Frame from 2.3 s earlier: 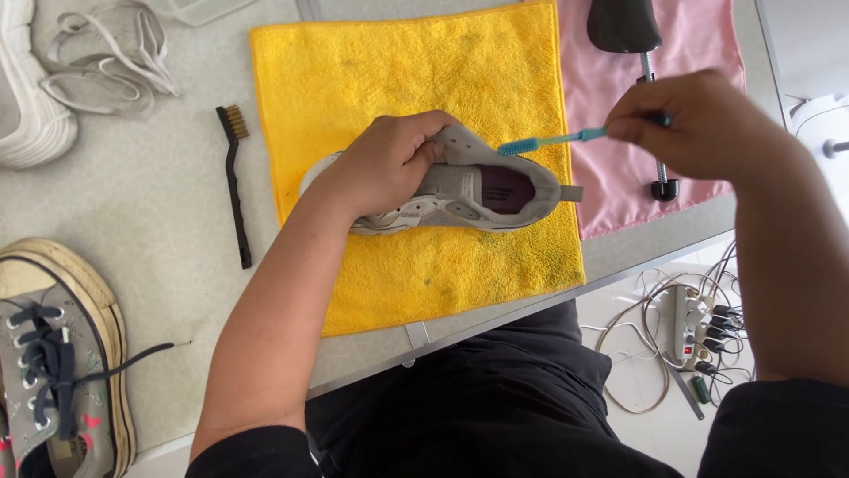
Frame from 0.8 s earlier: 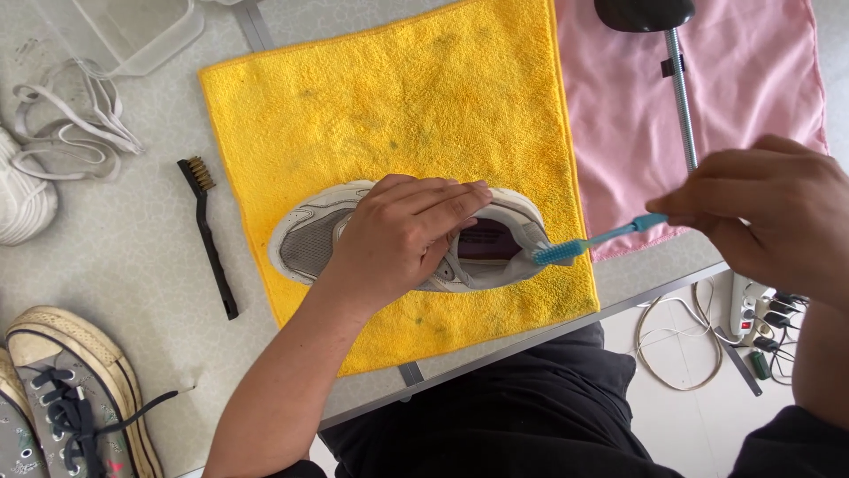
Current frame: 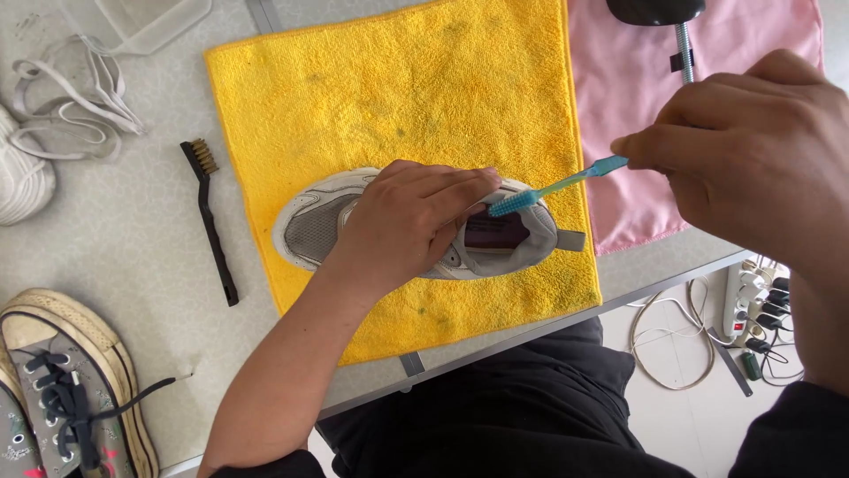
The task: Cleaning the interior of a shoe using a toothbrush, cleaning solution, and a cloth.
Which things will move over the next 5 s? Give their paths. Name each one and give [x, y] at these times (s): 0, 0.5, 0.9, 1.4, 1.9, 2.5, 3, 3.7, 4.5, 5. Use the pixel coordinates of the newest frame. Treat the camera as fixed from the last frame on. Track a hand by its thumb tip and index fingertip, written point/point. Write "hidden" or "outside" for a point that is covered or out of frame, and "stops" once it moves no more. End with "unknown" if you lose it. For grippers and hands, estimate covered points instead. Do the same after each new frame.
blue toothbrush: [594, 169] [674, 228] [655, 247] [603, 249] [640, 201] [676, 213] [659, 225] [616, 218] [660, 234] [663, 213]
right hand: [647, 127]/[624, 147] [719, 215]/[702, 213] [718, 261]/[682, 266] [673, 236]/[628, 252] [713, 187]/[684, 206] [766, 203]/[721, 217] [785, 225]/[718, 230] [711, 200]/[654, 209] [806, 229]/[714, 226] [764, 205]/[699, 211]

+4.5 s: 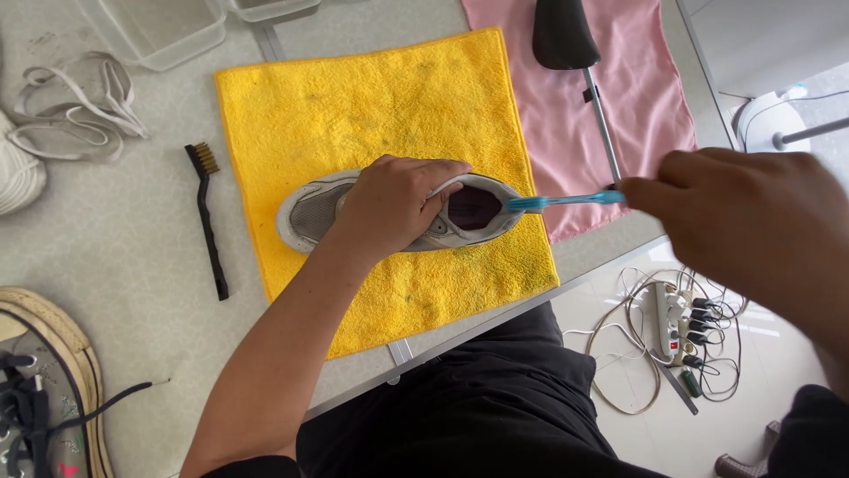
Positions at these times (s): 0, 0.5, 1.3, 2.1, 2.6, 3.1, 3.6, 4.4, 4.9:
grey and white unlaced sneaker: [401, 211] [409, 208] [406, 209] [405, 224] [417, 217] [427, 225] [348, 231] [445, 303] [431, 278]
blue toothbrush: [600, 198] [599, 191] [529, 220] [604, 186] [512, 164] [533, 120] [520, 181] [687, 118] [564, 70]
left hand: [455, 190]/[468, 165] [444, 194]/[470, 166] [444, 189]/[465, 165] [447, 166]/[450, 138] [383, 244]/[373, 211] [366, 215]/[251, 154] [353, 244]/[378, 180] [416, 276]/[450, 249] [388, 237]/[436, 229]
right hand: [693, 177]/[635, 186] [665, 176]/[624, 185] [600, 220]/[540, 211] [625, 204]/[613, 184] [487, 234]/[501, 169] [492, 213]/[493, 172] [524, 219]/[479, 213] [541, 114]/[556, 135] [482, 119]/[522, 139]

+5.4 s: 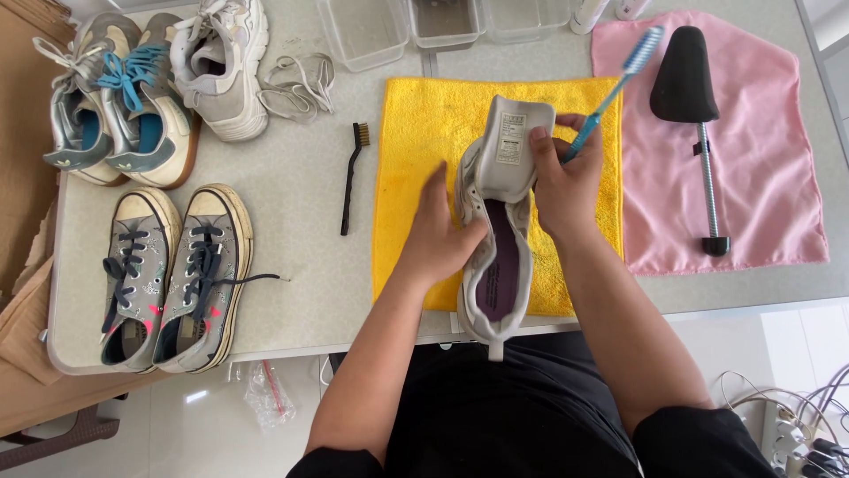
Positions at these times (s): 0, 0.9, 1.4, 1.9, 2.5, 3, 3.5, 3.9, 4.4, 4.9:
grey and white unlaced sneaker: [495, 232] [476, 214] [466, 206] [457, 207] [471, 215] [476, 220] stops
blue toothbrush: [600, 110] outside [384, 0] outside [427, 27] [569, 137] [588, 141] [592, 138] [602, 143] [608, 153]
left hand: [483, 223]/[442, 162] [470, 121]/[486, 141] [482, 135]/[500, 134] [483, 133]/[501, 138] [481, 131]/[497, 131] [484, 126]/[505, 117] [495, 119]/[517, 106] [493, 119]/[518, 109] [498, 122]/[520, 117] [498, 124]/[522, 121]
right hand: [541, 130]/[553, 128] outside outside outside [436, 22]/[431, 23] [587, 137]/[576, 132] [601, 145]/[596, 135] [609, 140]/[601, 131] [618, 147]/[610, 138] [622, 157]/[616, 149]

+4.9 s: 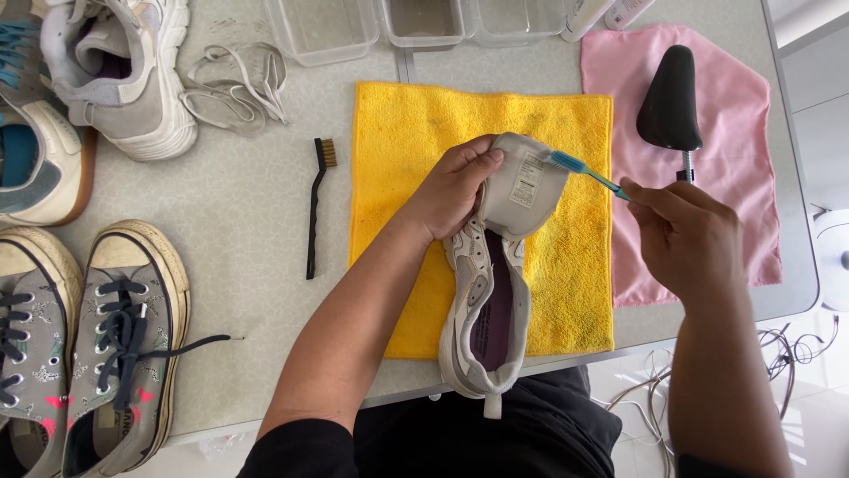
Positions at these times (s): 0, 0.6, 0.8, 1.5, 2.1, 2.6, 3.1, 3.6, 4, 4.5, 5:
blue toothbrush: [617, 190] [592, 181] [574, 173] [616, 206] [569, 201] [585, 186] [579, 170] [563, 205] [561, 193] [552, 207] [535, 202]
left hand: [501, 153]/[526, 149] [508, 155]/[531, 161] [505, 152]/[528, 157] [507, 156]/[529, 159] [502, 196]/[543, 171] [504, 193]/[541, 159] [499, 192]/[530, 180] [494, 197]/[529, 173] [492, 139]/[529, 162] [487, 136]/[526, 155] [483, 132]/[521, 149]
right hand: [632, 196]/[626, 186] [608, 189]/[600, 177] [591, 180]/[583, 173] [629, 215]/[624, 201] [583, 214]/[572, 211] [598, 189]/[592, 189] [598, 172]/[590, 174] [574, 217]/[580, 219] [577, 200]/[578, 207] [566, 214]/[566, 213] [555, 210]/[548, 208]

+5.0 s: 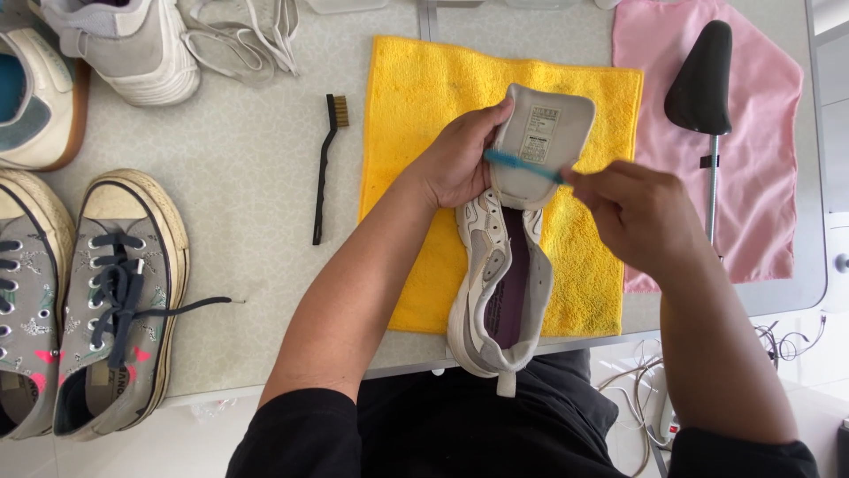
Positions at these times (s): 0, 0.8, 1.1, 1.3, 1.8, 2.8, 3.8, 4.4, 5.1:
blue toothbrush: [557, 178] [595, 132] [571, 200] [615, 190] [604, 162] [623, 175] [582, 199] [573, 206] [578, 230]
left hand: [509, 99]/[545, 121] [509, 105]/[546, 118] [509, 127]/[533, 123] [509, 125]/[537, 122] [519, 111]/[551, 116] [511, 101]/[544, 116] [511, 111]/[540, 120] stops
right hand: [579, 187]/[570, 186] [615, 143]/[605, 131] [584, 213]/[576, 204] [632, 197]/[622, 194] [624, 175]/[611, 174] [637, 185]/[633, 172] [596, 201]/[593, 209] [597, 217]/[582, 202] [595, 243]/[581, 224]

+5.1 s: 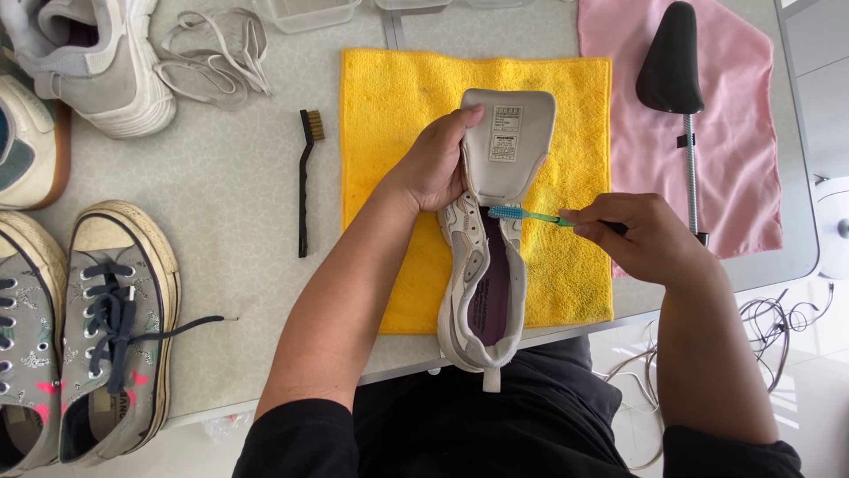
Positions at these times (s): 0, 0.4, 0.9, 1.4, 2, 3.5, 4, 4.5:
grey and white unlaced sneaker: [484, 247] [485, 247] [489, 253] [501, 259] [499, 250] stops
blue toothbrush: [560, 220] [569, 202] [571, 230] [605, 242] [610, 248] [659, 157] [563, 186] [572, 184]
left hand: [480, 110]/[507, 116] [479, 109]/[509, 116] [503, 272]/[533, 244] [476, 301]/[530, 261] [502, 282]/[535, 248] [493, 259]/[524, 218] [481, 259]/[505, 222] [497, 273]/[521, 226]
right hand: [577, 232]/[562, 215] [585, 212]/[576, 199] [507, 289]/[547, 274] [546, 272]/[573, 284] [546, 276]/[551, 256] [614, 208]/[640, 181] [543, 256]/[550, 246] [551, 248]/[556, 240]

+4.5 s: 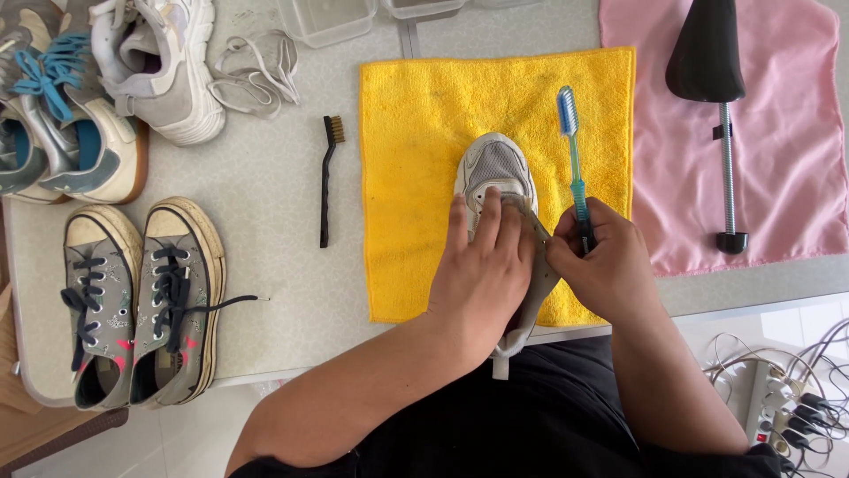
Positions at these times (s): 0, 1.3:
blue toothbrush: [577, 179] [531, 200]
left hand: [496, 267]/[520, 222] [479, 263]/[478, 218]
right hand: [554, 245]/[560, 236] [524, 256]/[530, 228]

